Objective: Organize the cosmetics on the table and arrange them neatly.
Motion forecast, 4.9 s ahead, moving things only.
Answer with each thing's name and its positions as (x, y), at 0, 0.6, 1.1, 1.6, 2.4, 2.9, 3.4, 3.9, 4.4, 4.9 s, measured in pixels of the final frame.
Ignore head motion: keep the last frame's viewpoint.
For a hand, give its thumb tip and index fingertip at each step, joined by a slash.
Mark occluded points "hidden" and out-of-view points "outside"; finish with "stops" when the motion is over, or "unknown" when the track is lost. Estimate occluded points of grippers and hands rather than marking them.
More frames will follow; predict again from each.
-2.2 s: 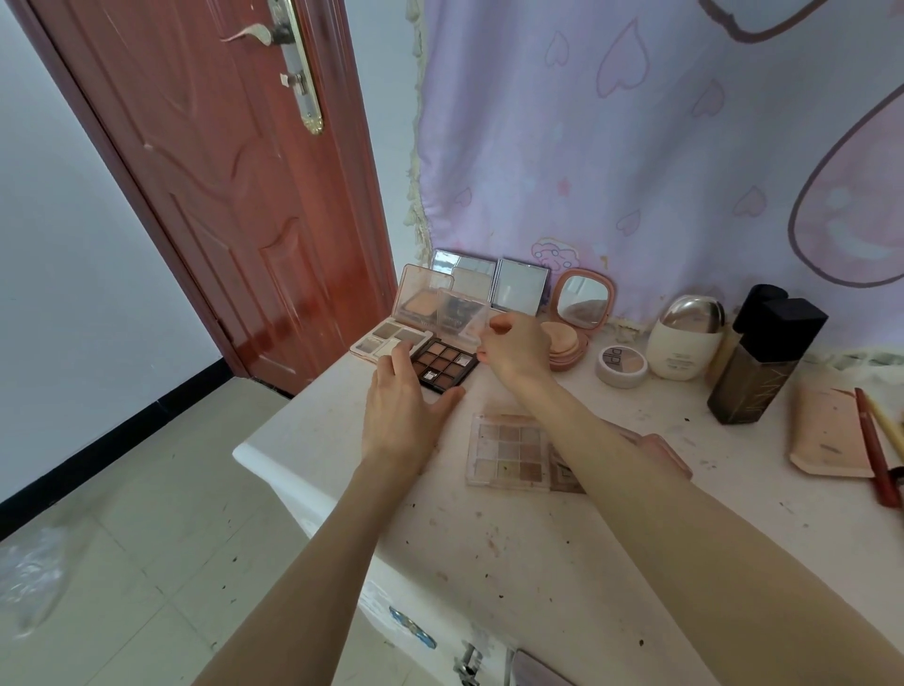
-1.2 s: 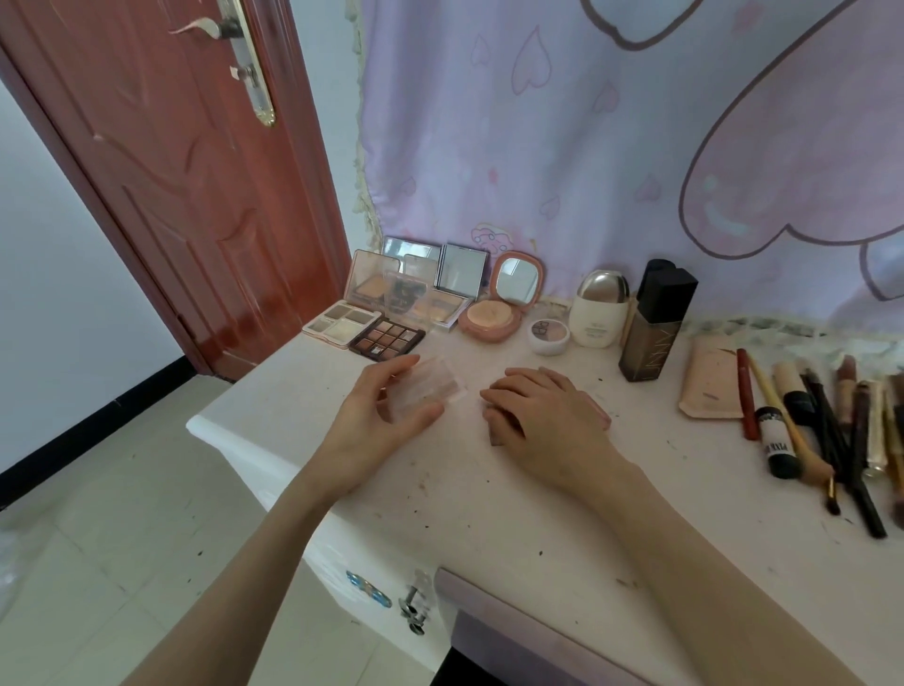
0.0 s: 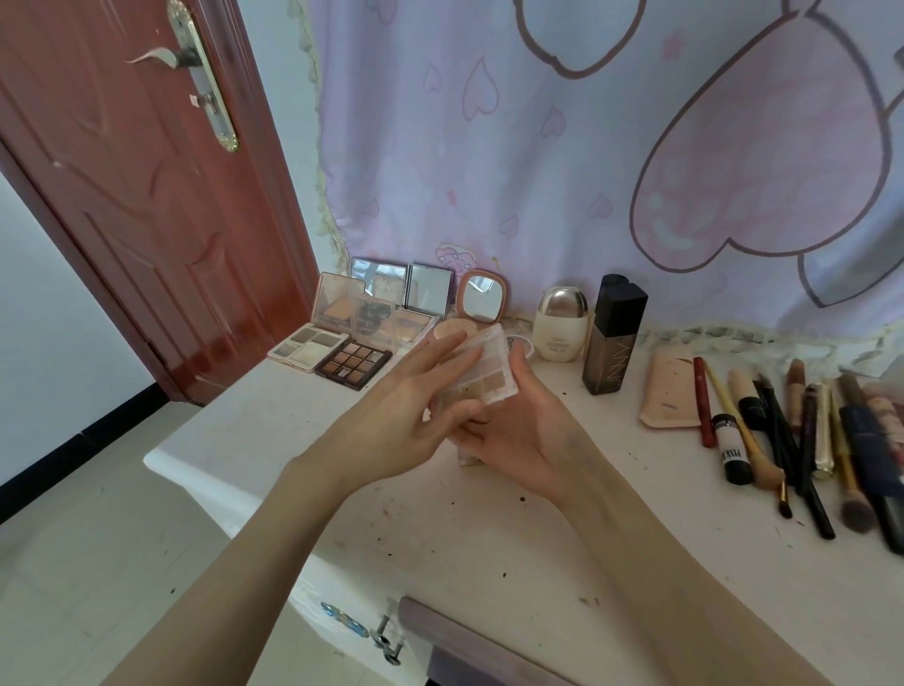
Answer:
white nine-pan eyeshadow palette: (475, 373) (458, 392) (459, 428) (464, 402) (408, 392) (407, 387) (404, 378) stops
clear four-pan reddish palette: (473, 439) (473, 439) (473, 439) (473, 439) (473, 439) (473, 439) (473, 439) (511, 423) (521, 406) (530, 425)
left hand: (485, 400)/(480, 340) (410, 298)/(433, 287) (445, 310)/(467, 305) (480, 412)/(409, 339) (432, 416)/(362, 349) (426, 396)/(361, 338) (423, 391)/(356, 338) (452, 421)/(427, 365) (503, 434)/(500, 378) (520, 460)/(511, 378)
right hand: (507, 339)/(443, 349) (473, 362)/(454, 355) (473, 353)/(458, 352) (495, 350)/(499, 339) (433, 353)/(438, 340) (448, 324)/(442, 324) (456, 320)/(457, 310) (503, 434)/(509, 381) (514, 434)/(538, 346) (522, 411)/(524, 368)

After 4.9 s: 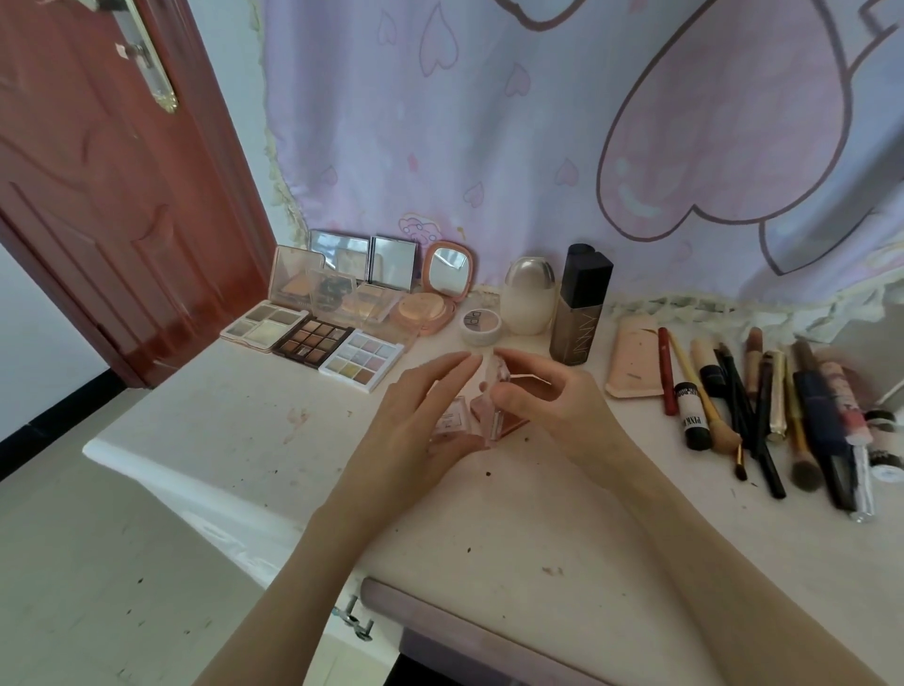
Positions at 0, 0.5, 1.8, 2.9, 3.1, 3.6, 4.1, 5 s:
clear four-pan reddish palette: (493, 399) (485, 422) (478, 376) (361, 408) (288, 422) (231, 403) (233, 399) (211, 369)
left hand: (485, 435)/(475, 352) (496, 445)/(485, 369) (490, 396)/(499, 348) (346, 322)/(362, 326) (280, 336)/(292, 338) (238, 319)/(251, 313) (255, 408)/(192, 357) (229, 389)/(178, 338)
right hand: (487, 385)/(490, 341) (472, 404)/(476, 368) (491, 387)/(492, 335) (373, 436)/(381, 370) (296, 448)/(303, 390) (249, 436)/(260, 391) (272, 420)/(272, 381) (277, 440)/(268, 410)

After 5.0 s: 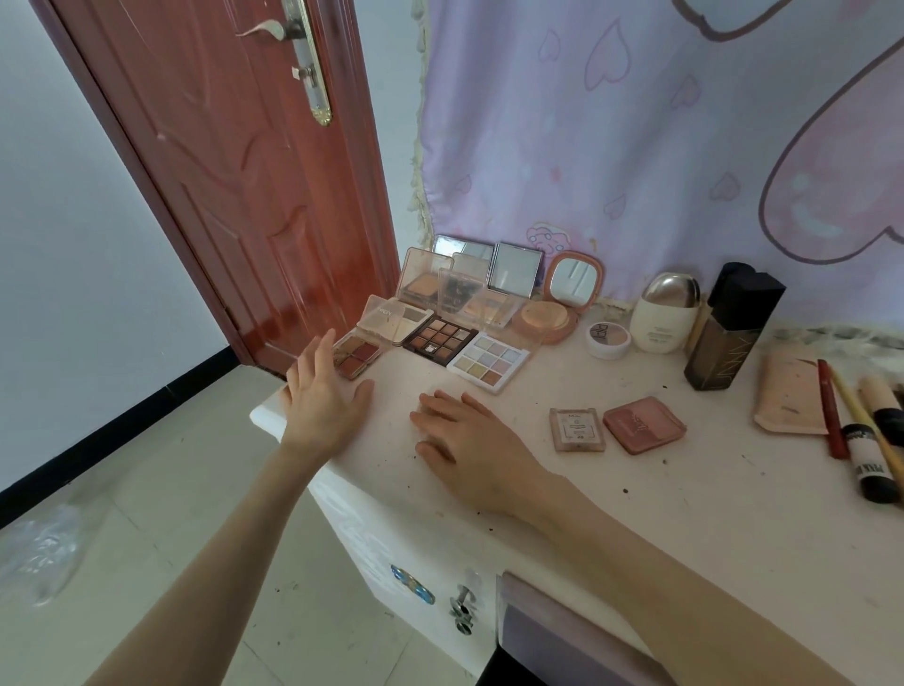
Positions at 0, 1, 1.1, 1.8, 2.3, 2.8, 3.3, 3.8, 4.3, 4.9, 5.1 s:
small clear square highlighter compact: (576, 430) (578, 400) (584, 400) (606, 405) (540, 394) (399, 391) (386, 376) stops
pink two-tone blush compact: (644, 424) (644, 424) (644, 424) (644, 424) (644, 424) (644, 424) (644, 424) (644, 424) (649, 430) (670, 406) (679, 415)
left hand: (369, 376)/(331, 327) (590, 419)/(581, 363) (594, 423)/(581, 363) (593, 422)/(600, 378) (515, 388)/(530, 363) (389, 390)/(387, 382) (395, 382)/(367, 383) (392, 379)/(363, 367) (624, 447)/(589, 369) (676, 445)/(655, 384) (676, 453)/(669, 376)
right hand: (419, 429)/(406, 400) (631, 395)/(614, 390) (625, 393)/(605, 394) (627, 404)/(592, 399) (577, 395)/(557, 415) (440, 361)/(433, 381) (429, 349)/(419, 352) (435, 325)/(426, 314) (665, 397)/(641, 387) (665, 400)/(639, 374) (677, 394)/(644, 382)

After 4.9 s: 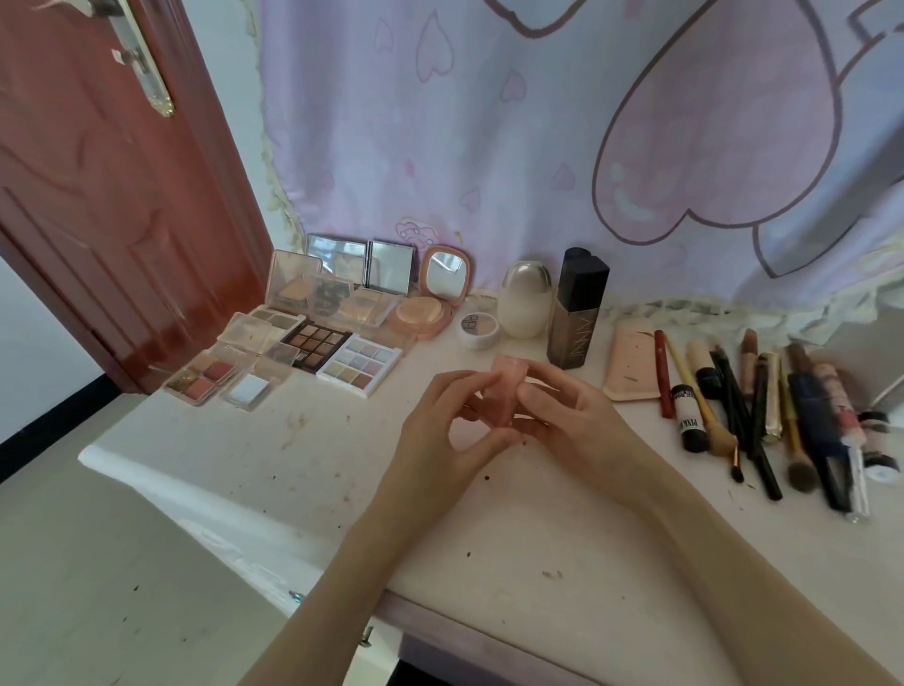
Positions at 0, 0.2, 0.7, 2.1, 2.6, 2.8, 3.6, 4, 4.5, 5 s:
pink two-tone blush compact: (501, 392) (511, 400) (512, 402) (472, 408) (268, 419) (272, 412) (280, 405) stops
round white concealer pot: (477, 330) (477, 330) (477, 330) (477, 330) (477, 330) (477, 330) (490, 372) (497, 397) (509, 390) (502, 407)
round clear lid with black lettering: (477, 324) (477, 324) (477, 324) (477, 324) (477, 324) (477, 324) (489, 367) (496, 392) (504, 386) (488, 405)
left hand: (518, 428)/(502, 370) (521, 435)/(513, 361) (511, 426)/(503, 356) (478, 427)/(439, 363) (287, 422)/(233, 386) (291, 416)/(235, 383) (434, 445)/(440, 402) (442, 414)/(448, 399) (482, 414)/(491, 390) (501, 423)/(501, 362)
right hand: (504, 386)/(493, 362) (516, 378)/(496, 369) (520, 383)/(491, 380) (492, 374)/(482, 359) (326, 350)/(317, 355) (327, 341)/(321, 347) (462, 346)/(458, 324) (486, 413)/(487, 378) (503, 385)/(515, 351) (510, 381)/(477, 396)

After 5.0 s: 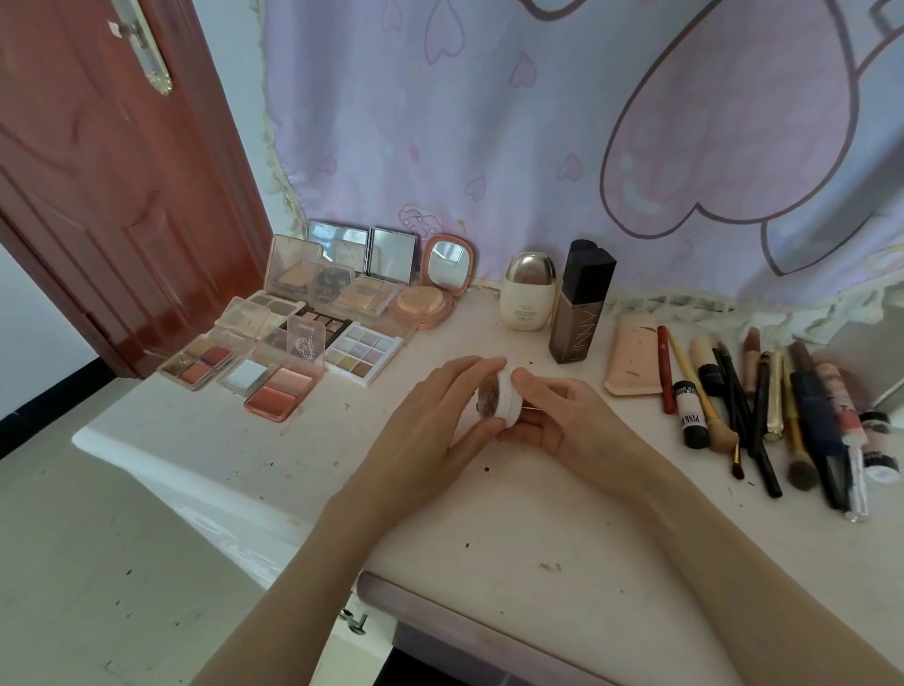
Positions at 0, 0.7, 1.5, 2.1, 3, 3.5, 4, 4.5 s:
round white concealer pot: (504, 399) (492, 398) (414, 405) (336, 394) stops
round clear lid with black lettering: (490, 396) (459, 412) (340, 437) (295, 441) stops
brown NARS foundation bottle: (573, 330) (573, 330) (573, 330) (573, 330) (573, 330) (578, 320) (559, 379) (553, 429)
square black cap: (589, 276) (589, 276) (589, 276) (589, 276) (589, 276) (589, 276) (520, 338) (524, 351)
left hand: (503, 415)/(504, 353) (495, 413)/(486, 361) (362, 443)/(326, 382) (319, 440)/(271, 399) (426, 422)/(415, 377) (514, 374)/(514, 342) (512, 344)/(516, 313) (499, 332)/(524, 319)
right hand: (513, 372)/(478, 388) (498, 367)/(471, 389) (405, 420)/(408, 365) (351, 405)/(343, 356) (479, 380)/(472, 356) (555, 319)/(581, 313) (519, 399)/(544, 353) (515, 369)/(514, 375)

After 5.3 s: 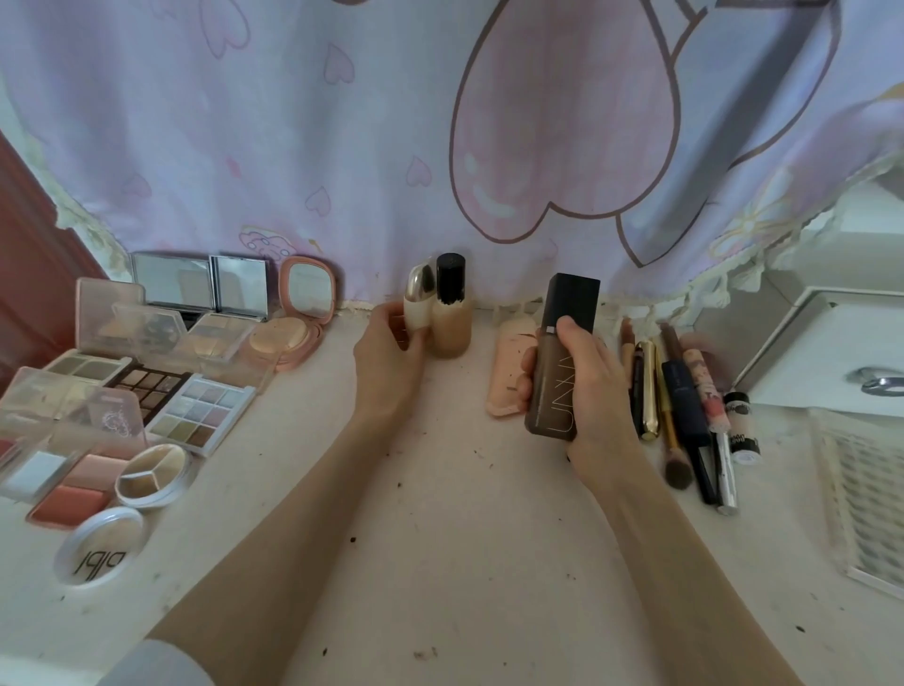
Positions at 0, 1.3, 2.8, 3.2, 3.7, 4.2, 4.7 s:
brown NARS foundation bottle: (555, 385) (472, 438) (377, 318) (373, 305) (363, 299) stops
square black cap: (571, 304) (440, 352) (355, 325) (353, 313) (345, 311) stops
cream oval bottle with silver cap: (418, 300) (459, 304) stops
beige foundation bottle with round black cap: (451, 306) (451, 306) (451, 306) (451, 306) (451, 306) (501, 314) (526, 299)
left hand: (421, 322)/(411, 307) (436, 326)/(445, 307) (350, 347)/(353, 317) (337, 353)/(346, 302) (384, 335)/(392, 307) (426, 374)/(440, 310) (437, 375)/(450, 314)
right hand: (552, 316)/(541, 336) (418, 375)/(430, 373) (384, 326)/(392, 299) (387, 327)/(378, 313) (430, 336)/(436, 339) (472, 327)/(503, 329) (499, 315)/(502, 319)

